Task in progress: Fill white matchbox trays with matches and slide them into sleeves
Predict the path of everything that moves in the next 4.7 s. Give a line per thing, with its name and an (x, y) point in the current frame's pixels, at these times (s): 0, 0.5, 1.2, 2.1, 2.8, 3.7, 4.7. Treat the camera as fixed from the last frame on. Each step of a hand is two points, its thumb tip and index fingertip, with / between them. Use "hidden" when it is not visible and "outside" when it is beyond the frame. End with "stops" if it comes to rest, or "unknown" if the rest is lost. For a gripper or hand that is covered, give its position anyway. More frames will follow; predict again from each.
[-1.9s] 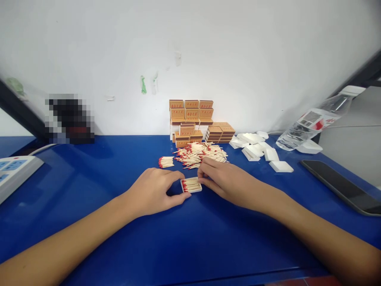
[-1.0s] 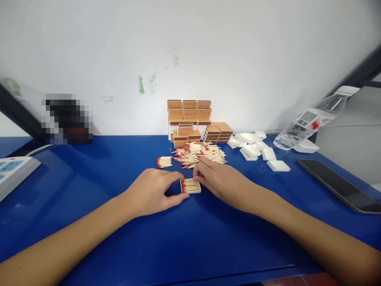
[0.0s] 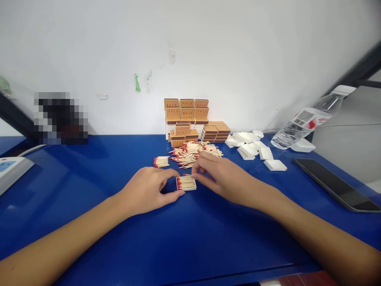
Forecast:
right hand: (195, 174)/(197, 177) (213, 161)/(216, 164) (196, 182)/(199, 186) (208, 167)/(209, 169) (204, 165)/(204, 168) (194, 172)/(195, 175) (191, 185)/(192, 187)

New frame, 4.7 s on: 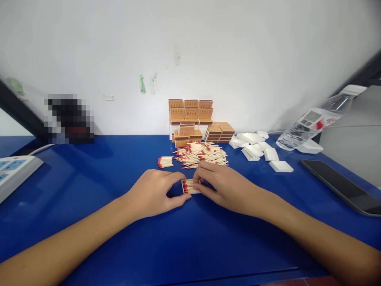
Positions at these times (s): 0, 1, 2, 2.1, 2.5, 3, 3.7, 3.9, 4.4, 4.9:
white matchbox tray with matches: (191, 187) (191, 186) (189, 182) (190, 182) (190, 182) (191, 183) (191, 183) (191, 183) (191, 183) (204, 163)
orange-brown matchbox sleeve: (226, 127) (226, 127) (226, 127) (226, 127) (225, 127) (232, 126) (194, 161) (188, 160) (183, 160) (182, 158)
left hand: (186, 194)/(185, 183) (187, 195)/(185, 183) (185, 189)/(183, 178) (185, 189)/(183, 178) (186, 189)/(183, 177) (187, 189)/(182, 174) (185, 177)/(182, 156) (181, 173)/(181, 160) (176, 170)/(175, 159) (175, 168)/(175, 158)
right hand: (196, 185)/(197, 187) (198, 188)/(191, 190) (245, 136)/(250, 140) (240, 138)/(246, 141) (228, 128)/(233, 133) (233, 123)/(240, 131) (197, 159)/(204, 169) (196, 167)/(198, 165) (198, 195)/(197, 177) (210, 171)/(210, 160)

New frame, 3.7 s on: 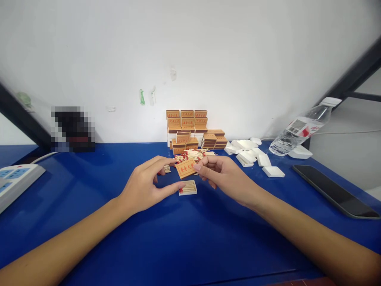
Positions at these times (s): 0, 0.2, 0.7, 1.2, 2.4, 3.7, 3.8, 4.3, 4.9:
white matchbox tray with matches: (188, 188) (188, 188) (188, 188) (200, 169) (198, 166) hidden hidden hidden hidden
orange-brown matchbox sleeve: (186, 168) (183, 167) (179, 167) (178, 165) (180, 167) (186, 164) (184, 160) (154, 144) (161, 140)
left hand: (182, 182)/(179, 163) (178, 179)/(178, 166) (174, 176)/(173, 166) (173, 174)/(173, 165) (175, 173)/(176, 163) (180, 173)/(179, 160) (179, 170)/(178, 159) (152, 145)/(153, 144) (161, 144)/(158, 139)
right hand: (192, 166)/(200, 175) (191, 173)/(194, 171) (195, 200)/(193, 183) (205, 177)/(206, 166) (202, 171)/(202, 163) (207, 161)/(197, 147) (206, 162)/(195, 148) (204, 156)/(193, 159) (211, 147)/(213, 158)

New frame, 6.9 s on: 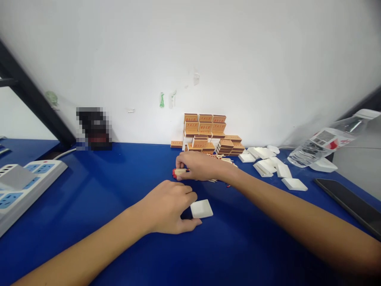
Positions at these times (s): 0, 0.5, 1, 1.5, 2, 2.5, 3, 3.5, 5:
white matchbox tray: (201, 209) (198, 204) (197, 202) (195, 196) (194, 197) (195, 197) (196, 198) (197, 198) (196, 201)
bunch of red-tipped matches: (180, 172) (186, 175) (195, 176) (207, 179) (195, 195) (195, 195) (196, 196) (196, 197) (196, 200)
left hand: (199, 221)/(188, 209) (195, 216)/(185, 205) (195, 211)/(184, 203) (193, 205)/(183, 197) (193, 206)/(185, 197) (192, 200)/(187, 197) (191, 197)/(195, 200) (195, 206)/(191, 200) (199, 211)/(194, 198)
right hand: (178, 178)/(180, 172) (187, 177)/(192, 177) (196, 179)/(201, 181) (203, 186)/(209, 189) (204, 199)/(202, 193) (205, 196)/(205, 200) (205, 198)/(203, 201) (205, 197)/(208, 200) (200, 201)/(203, 203)

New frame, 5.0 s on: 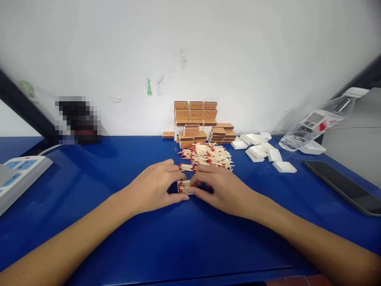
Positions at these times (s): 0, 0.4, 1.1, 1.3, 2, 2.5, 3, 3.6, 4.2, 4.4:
small bunch of red-tipped matches: (186, 168) (186, 168) (186, 168) (186, 168) (186, 168) (186, 168) (183, 168) (196, 169) (189, 185) (190, 186)
left hand: (189, 197)/(185, 186) (190, 199)/(186, 187) (189, 198)/(188, 183) (190, 197)/(190, 181) (192, 199)/(192, 177) (186, 203)/(180, 183) (184, 201)/(175, 193) (186, 197)/(179, 189) (186, 196)/(174, 190) (186, 198)/(173, 191)
right hand: (190, 188)/(193, 190) (197, 186)/(197, 190) (197, 182)/(197, 184) (198, 182)/(200, 185) (194, 188)/(193, 191) (192, 172)/(193, 168) (184, 169)/(190, 170) (197, 170)/(201, 175) (192, 185)/(191, 188) (189, 189)/(184, 191)

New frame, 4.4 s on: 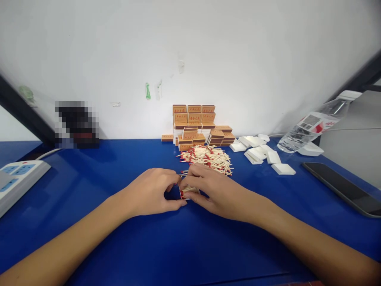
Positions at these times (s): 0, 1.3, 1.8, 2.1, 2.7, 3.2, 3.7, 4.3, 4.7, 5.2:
left hand: (185, 201)/(172, 194) (183, 201)/(176, 195) (184, 201)/(176, 196) (184, 202)/(176, 196) (183, 201)/(174, 196) (183, 188)/(177, 180) (174, 179)/(172, 182) (172, 177)/(171, 176) (177, 183)/(177, 182) (184, 186)/(179, 190)
right hand: (188, 192)/(182, 194) (192, 188)/(191, 190) (190, 191)/(190, 193) (190, 190)/(190, 193) (194, 193)/(181, 196) (196, 176)/(191, 178) (188, 176)/(188, 174) (191, 170)/(194, 176) (190, 191)/(192, 194) (188, 187)/(190, 189)

